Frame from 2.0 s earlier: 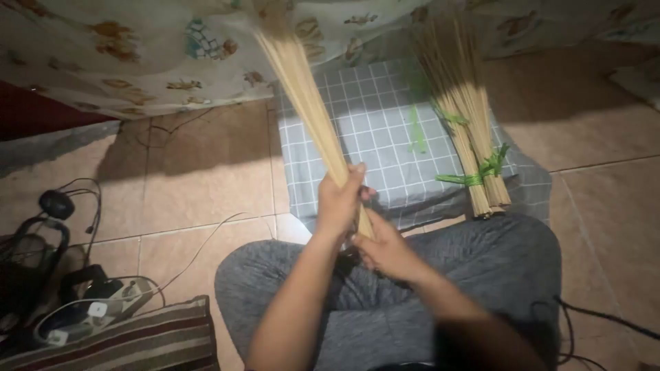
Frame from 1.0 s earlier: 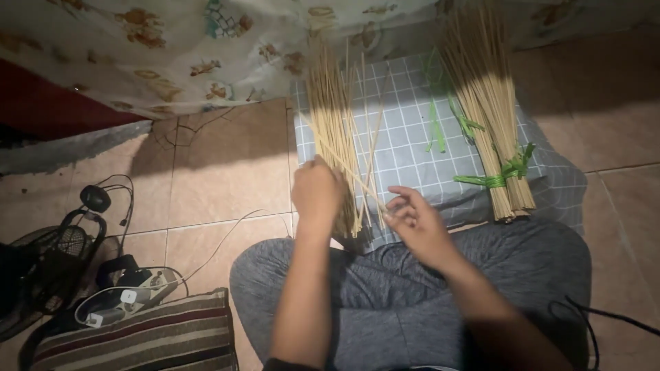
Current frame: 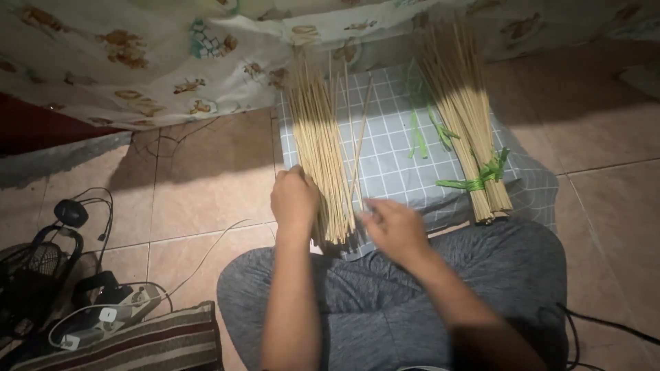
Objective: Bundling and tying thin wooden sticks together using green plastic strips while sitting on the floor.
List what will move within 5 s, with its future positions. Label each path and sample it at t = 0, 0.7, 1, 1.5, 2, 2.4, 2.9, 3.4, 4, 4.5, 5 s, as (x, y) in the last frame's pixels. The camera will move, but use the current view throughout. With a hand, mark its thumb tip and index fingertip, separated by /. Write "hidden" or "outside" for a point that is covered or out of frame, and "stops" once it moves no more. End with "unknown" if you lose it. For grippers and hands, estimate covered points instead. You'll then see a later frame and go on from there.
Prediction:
bundle of thin wooden sticks: (478, 129) (478, 129) (478, 129) (498, 121) (343, 140) (292, 146) (300, 153) (309, 157) (275, 161) (208, 167) (258, 147)
green plastic strip: (492, 169) (492, 169) (492, 169) (519, 165) (400, 246) (345, 244) (341, 245) (350, 246) (373, 242) (416, 257) (416, 130)
left hand: (306, 178)/(301, 173) (313, 178)/(305, 169) (319, 172)/(302, 166) (328, 161)/(314, 151) (384, 179)/(391, 154) (330, 171)/(334, 160) (335, 173)/(335, 166) (342, 171)/(347, 163) (344, 201)/(363, 187) (282, 161)/(283, 172) (344, 177)/(348, 183)
right hand: (361, 214)/(363, 202) (353, 219)/(346, 196) (456, 184)/(455, 173) (508, 181)/(520, 172) (403, 279)/(408, 241) (363, 241)/(356, 234) (357, 242)/(352, 240) (364, 256)/(375, 266) (396, 184)/(379, 195) (402, 254)/(395, 245) (469, 138)/(468, 129)

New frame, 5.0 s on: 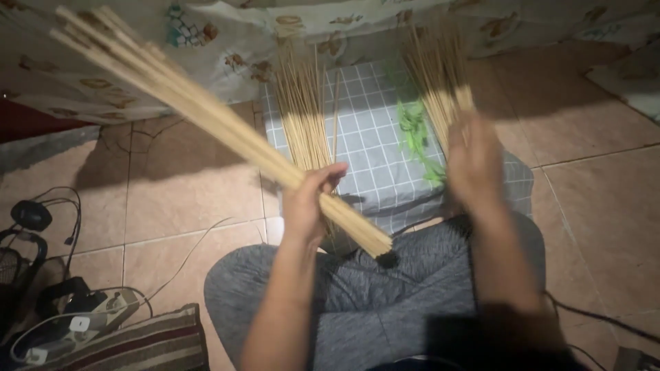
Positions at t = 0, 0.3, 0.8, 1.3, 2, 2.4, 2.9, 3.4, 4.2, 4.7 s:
bundle of thin wooden sticks: (242, 139) (312, 136) (335, 135) (331, 137) hidden hidden hidden hidden hidden hidden
bundle of thin wooden sticks: (459, 93) (459, 93) (459, 93) (459, 93) (459, 93) (489, 116) (497, 100) (334, 122) (268, 152) (271, 154)
green plastic strip: (474, 163) (474, 163) (474, 163) (474, 163) (474, 163) (476, 158) (498, 157) (404, 203) (337, 235) (338, 237)
left hand: (334, 169)/(337, 175) (360, 171)/(364, 178) (317, 160)/(299, 151) (315, 173)/(293, 160) (316, 170)/(297, 158) (317, 166)/(299, 154) (321, 162)/(302, 151) (336, 173)/(348, 150) (323, 167)/(325, 158) (323, 166)/(325, 160)
right hand: (456, 129)/(454, 120) (343, 240)/(342, 212) (330, 196)/(351, 154) (343, 202)/(351, 169) (488, 183)/(509, 162) (472, 183)/(488, 159) (485, 184)/(508, 165) (408, 232)/(405, 188) (354, 234)/(355, 228) (354, 237)/(346, 224)

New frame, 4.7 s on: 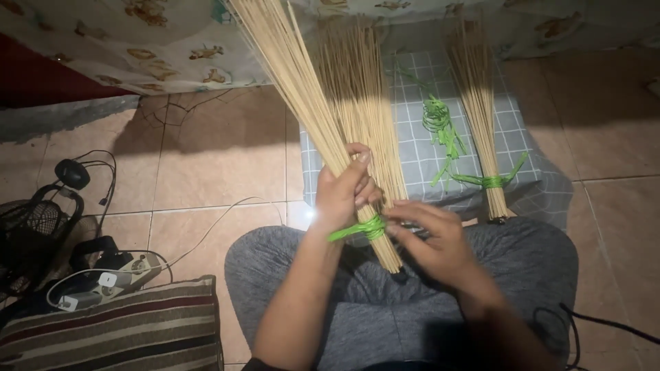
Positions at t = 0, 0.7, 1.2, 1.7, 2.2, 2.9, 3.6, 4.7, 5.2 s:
bundle of thin wooden sticks: (323, 134) (317, 137) (298, 138) (225, 127) (287, 121) (344, 123) hidden hidden hidden
bundle of thin wooden sticks: (481, 129) (481, 129) (481, 129) (481, 129) (481, 129) (481, 129) (481, 129) (491, 130) (525, 122)
green plastic strip: (371, 227) (364, 232) (395, 226) (435, 248) (462, 131) (449, 129) stops
green plastic strip: (492, 181) (492, 181) (492, 181) (492, 181) (492, 181) (492, 181) (492, 181) (497, 186) (548, 176)
left hand: (364, 154)/(365, 148) (344, 152)/(361, 133) (361, 173)/(373, 172) (290, 135)/(303, 157) (348, 147)/(357, 165) (364, 149)/(336, 135) (363, 156)/(349, 136) (419, 196)/(426, 144) unknown
right hand: (387, 229)/(381, 215) (461, 203)/(447, 239) (452, 175)/(423, 168) (410, 239)/(404, 231) (467, 150)/(479, 130) (392, 216)/(404, 183) (388, 197)/(401, 171) (491, 195)/(520, 167) (538, 196)/(576, 151)

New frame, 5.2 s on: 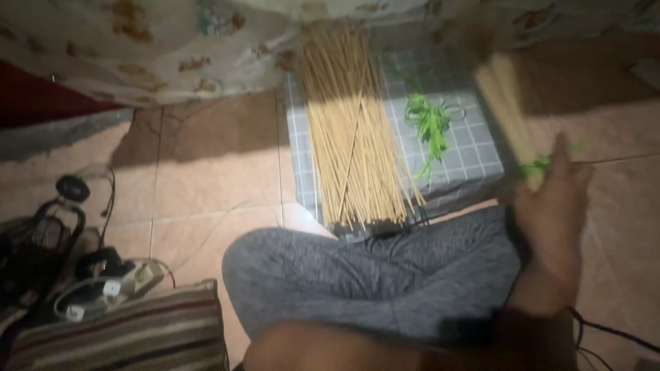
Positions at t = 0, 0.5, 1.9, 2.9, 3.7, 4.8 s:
bundle of thin wooden sticks: (508, 113) (487, 114) (322, 136) (330, 138) (346, 147) (311, 145)
green plastic strip: (535, 166) (536, 191) (363, 233) (363, 232) (358, 238) (388, 268)
right hand: (527, 186)/(561, 140) (518, 219)/(576, 152) (383, 231)/(377, 229) (377, 227)/(379, 232) (375, 238)/(373, 241) (364, 240)/(364, 234)

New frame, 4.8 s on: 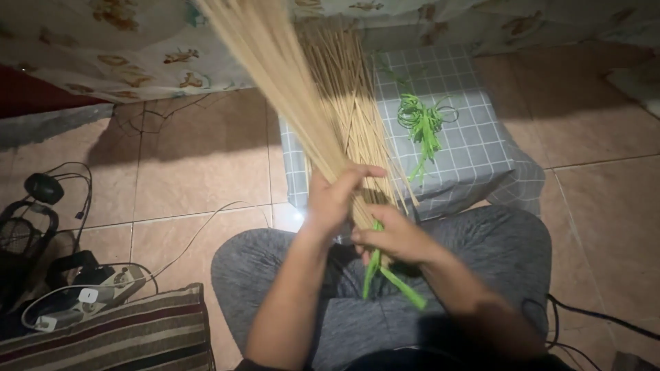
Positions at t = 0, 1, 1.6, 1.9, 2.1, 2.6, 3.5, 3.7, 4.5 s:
bundle of thin wooden sticks: (315, 134) (300, 111) (321, 121) (332, 111) hidden hidden hidden hidden hidden
green plastic strip: (382, 263) (473, 113) stops
left hand: (367, 173)/(372, 171) (365, 147)/(361, 163) (341, 140)/(307, 118) (349, 129)/(318, 105) (353, 131)/(322, 115) (339, 151)/(330, 149) (335, 154)/(337, 149) (312, 150)/(299, 146) (340, 144)/(312, 135)
right hand: (356, 236)/(355, 230) (383, 200)/(386, 161) (383, 191)/(402, 157) (400, 180)/(417, 154) (378, 184)/(392, 158) (372, 183)/(376, 164) (397, 161)/(397, 153) (366, 181)/(377, 147) (364, 180)/(369, 156)

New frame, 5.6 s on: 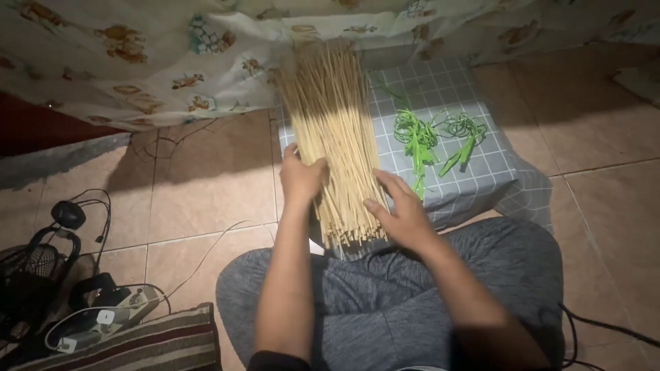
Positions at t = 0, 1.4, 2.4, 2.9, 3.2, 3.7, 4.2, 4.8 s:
bunch of thin wooden sticks: (304, 144) (308, 161) (274, 156) (279, 153) (282, 151) (274, 143) (228, 149) (267, 128)
left hand: (327, 165)/(297, 148) (319, 159)/(301, 148) (290, 154)/(288, 156) (296, 154)/(296, 149) (302, 154)/(300, 148) (303, 155)/(297, 149) (278, 150)/(277, 150) (296, 146)/(296, 154)
right hand: (363, 200)/(373, 172) (356, 208)/(353, 181) (364, 205)/(367, 181) (350, 197)/(329, 177) (328, 188)/(324, 156) (314, 183)/(313, 181) (356, 183)/(355, 177) (381, 189)/(378, 186)

